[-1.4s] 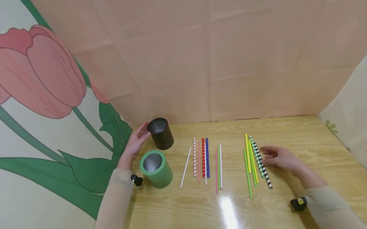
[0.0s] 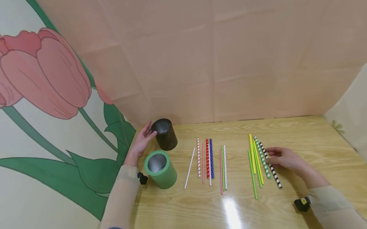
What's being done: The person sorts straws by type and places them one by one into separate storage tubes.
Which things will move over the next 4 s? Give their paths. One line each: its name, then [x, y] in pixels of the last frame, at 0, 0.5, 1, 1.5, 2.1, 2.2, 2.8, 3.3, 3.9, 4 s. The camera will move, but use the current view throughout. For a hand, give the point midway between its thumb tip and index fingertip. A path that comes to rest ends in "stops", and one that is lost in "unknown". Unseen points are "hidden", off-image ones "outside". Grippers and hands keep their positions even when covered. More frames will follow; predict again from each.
black and white striped straw: [271, 165] [271, 165] [272, 165] [274, 164] [275, 161] [275, 159] [276, 155] [264, 148] [234, 135] [229, 133]
right hand: [273, 155] [274, 155] [274, 155] [277, 154] [278, 151] [279, 150] [282, 145] [269, 137] [240, 126] [235, 124]

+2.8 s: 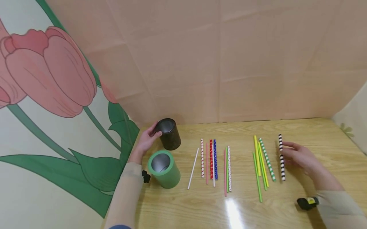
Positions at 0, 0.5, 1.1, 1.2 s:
black and white striped straw: [282, 157] [270, 150] [238, 136] [233, 134]
right hand: [288, 147] [275, 139] [245, 127] [240, 125]

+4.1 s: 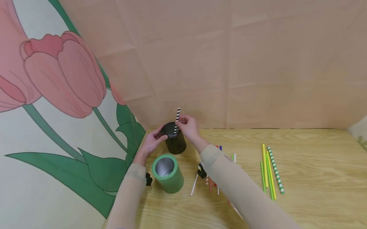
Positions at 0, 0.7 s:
black and white striped straw: [177, 122] [170, 126]

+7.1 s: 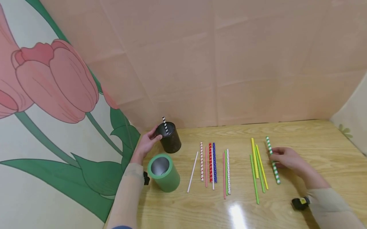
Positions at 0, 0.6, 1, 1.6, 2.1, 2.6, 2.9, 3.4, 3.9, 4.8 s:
green and white striped straw: [273, 160] [272, 154] [270, 150] [265, 145] [256, 140] [250, 136] [246, 135] stops
right hand: [278, 154] [279, 148] [278, 145] [271, 140] [263, 136] [258, 132] [253, 131] [254, 133] stops

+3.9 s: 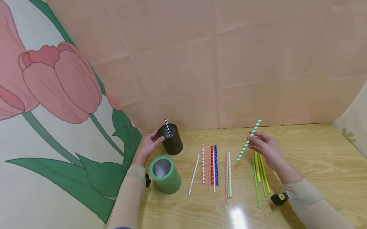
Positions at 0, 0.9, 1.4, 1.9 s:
green and white striped straw: [249, 139] [249, 140] [237, 136] [217, 135]
right hand: [257, 136] [257, 136] [246, 133] [224, 131]

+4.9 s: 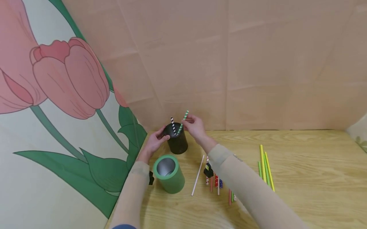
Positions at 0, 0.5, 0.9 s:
right hand: [189, 119] [192, 119] [200, 122]

